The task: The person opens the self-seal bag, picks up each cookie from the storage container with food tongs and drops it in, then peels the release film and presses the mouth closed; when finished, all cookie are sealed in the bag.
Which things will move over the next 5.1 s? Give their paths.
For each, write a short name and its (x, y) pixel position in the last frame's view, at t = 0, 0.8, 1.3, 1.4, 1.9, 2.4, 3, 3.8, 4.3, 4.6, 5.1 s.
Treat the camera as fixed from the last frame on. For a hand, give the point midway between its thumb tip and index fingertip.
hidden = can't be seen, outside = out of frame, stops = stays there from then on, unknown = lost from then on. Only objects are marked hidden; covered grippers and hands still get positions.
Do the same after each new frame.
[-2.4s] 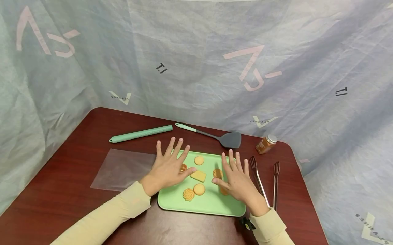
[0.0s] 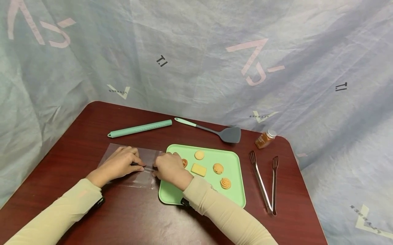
metal food tongs: (267, 179) (267, 179) (267, 179) (267, 179) (267, 179) (268, 176) (266, 176) (265, 176) (246, 170) (223, 171) (208, 169)
right hand: (157, 174) (157, 172) (164, 160) (177, 158) (251, 158) (273, 176) (270, 177) (267, 177) (246, 171) (223, 173) (210, 171)

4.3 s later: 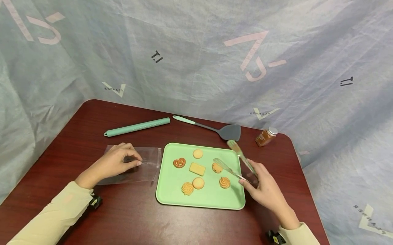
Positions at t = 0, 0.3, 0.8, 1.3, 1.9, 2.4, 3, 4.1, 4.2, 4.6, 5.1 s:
metal food tongs: (243, 171) (219, 172) (204, 170) (203, 169) (203, 169) (202, 169) (200, 169) (163, 171) (160, 171) (151, 169) (149, 170)
brown pretzel-shaped cookie: (179, 163) (179, 163) (179, 163) (179, 163) (178, 163) (178, 163) (174, 163) (140, 169) (137, 168) hidden hidden
right hand: (245, 171) (220, 173) (207, 170) (206, 169) (205, 169) (205, 169) (203, 169) (168, 170) (166, 170) (161, 169) (159, 170)

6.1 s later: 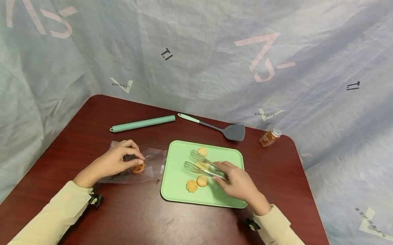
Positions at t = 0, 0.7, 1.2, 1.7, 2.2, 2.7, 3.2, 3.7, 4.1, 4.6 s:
metal food tongs: (212, 169) (242, 175) (242, 175) (242, 175) (241, 175) (240, 173) (235, 171) (206, 168) (185, 167) (173, 168)
round chocolate chip cookie: (222, 166) (222, 166) (222, 166) (222, 166) (222, 164) (221, 163) (213, 162) (184, 162) (163, 165) (150, 166)
right hand: (214, 171) (246, 178) (246, 178) (246, 177) (245, 177) (245, 176) (237, 174) (209, 170) (189, 169) (176, 169)

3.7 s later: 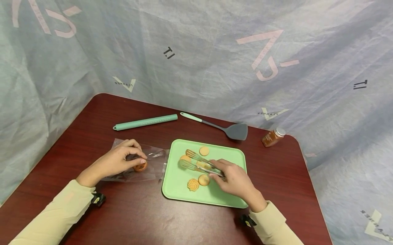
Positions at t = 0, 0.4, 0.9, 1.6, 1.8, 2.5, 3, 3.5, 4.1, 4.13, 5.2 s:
metal food tongs: (208, 167) (186, 166) (174, 167) (158, 165) (155, 165) (167, 166) (202, 165) (227, 168) stops
round chocolate chip cookie: (185, 161) (164, 164) (152, 165) (138, 165) stops
right hand: (211, 169) (190, 168) (177, 168) (167, 165) (164, 165) (171, 166) (206, 168) (231, 171) stops

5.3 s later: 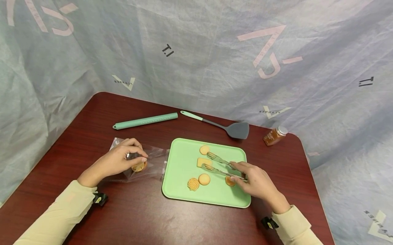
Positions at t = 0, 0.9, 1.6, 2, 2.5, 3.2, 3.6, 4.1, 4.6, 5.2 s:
metal food tongs: (228, 169) (228, 170) (228, 171) (226, 170) (216, 168) (180, 168) (172, 166) (163, 165) (155, 165) (158, 166)
rectangular yellow biscuit: (204, 163) (204, 163) (203, 163) (201, 163) (189, 162) (153, 168) (144, 166) (134, 168) stops
right hand: (232, 171) (232, 172) (231, 171) (229, 171) (218, 170) (184, 170) (176, 167) (170, 166) (164, 165) (164, 166)

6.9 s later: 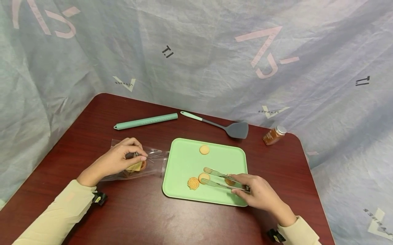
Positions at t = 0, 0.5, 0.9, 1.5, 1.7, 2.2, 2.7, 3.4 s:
metal food tongs: (228, 182) (229, 178) (230, 177) (231, 175) (231, 174) (231, 174) (228, 172) (199, 169)
plain round cookie: (204, 178) (206, 172) (207, 171) (208, 169) (208, 169) (207, 169) (204, 167) (175, 167)
right hand: (232, 184) (233, 180) (233, 179) (235, 177) (235, 176) (234, 176) (231, 174) (203, 170)

